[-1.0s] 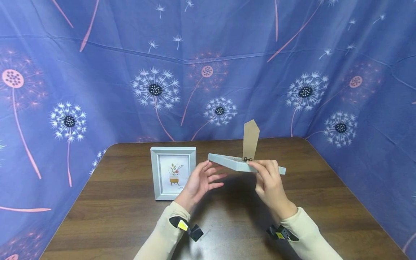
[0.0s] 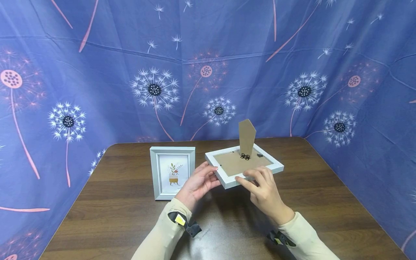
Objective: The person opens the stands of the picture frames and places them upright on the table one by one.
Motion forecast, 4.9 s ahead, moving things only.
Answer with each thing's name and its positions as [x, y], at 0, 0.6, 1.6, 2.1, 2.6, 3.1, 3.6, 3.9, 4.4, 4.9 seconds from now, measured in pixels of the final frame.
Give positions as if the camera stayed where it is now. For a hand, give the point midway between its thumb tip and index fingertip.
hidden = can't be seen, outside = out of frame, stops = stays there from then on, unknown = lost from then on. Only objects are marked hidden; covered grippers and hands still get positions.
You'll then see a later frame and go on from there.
light blue picture frame: [244, 163] [240, 163] [232, 166] [229, 167] [224, 167] [223, 167] stops
left hand: [221, 166] [218, 165] [217, 165] [213, 166] stops
right hand: [250, 181] [244, 187] [266, 163] [272, 160] [270, 164] [267, 168] [261, 169] stops

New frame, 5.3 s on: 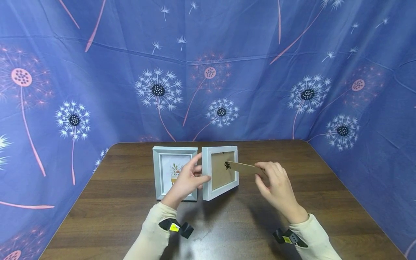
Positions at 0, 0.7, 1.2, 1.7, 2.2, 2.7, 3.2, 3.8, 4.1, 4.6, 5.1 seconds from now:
light blue picture frame: [221, 171] [221, 169] [223, 169] [227, 159] [235, 159] [233, 162] [230, 162] [225, 164] stops
left hand: [212, 165] [212, 166] [214, 170] [218, 173] [227, 181] [234, 189] [234, 189] [236, 189] [237, 186] [237, 185] [234, 183]
right hand: [262, 171] [258, 171] [258, 170] [251, 166] [254, 150] [249, 155] [248, 157] [243, 160] [244, 162] [245, 164] [250, 164]

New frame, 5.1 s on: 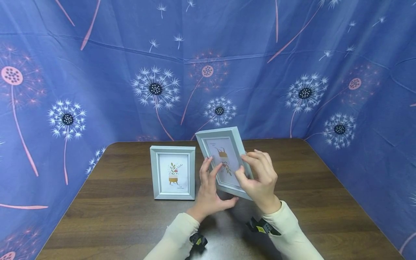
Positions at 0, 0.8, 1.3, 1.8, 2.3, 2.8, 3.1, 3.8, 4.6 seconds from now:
light blue picture frame: [224, 162] [224, 164] [224, 163] [222, 163] [221, 164] [224, 167] [225, 170] [225, 175] [225, 177]
left hand: [232, 181] [207, 160] [206, 160] [204, 159] [204, 160] [207, 163] [209, 165] [209, 169] [209, 173]
right hand: [248, 162] [251, 164] [251, 162] [252, 161] [251, 162] [250, 166] [251, 168] [251, 173] [249, 172]

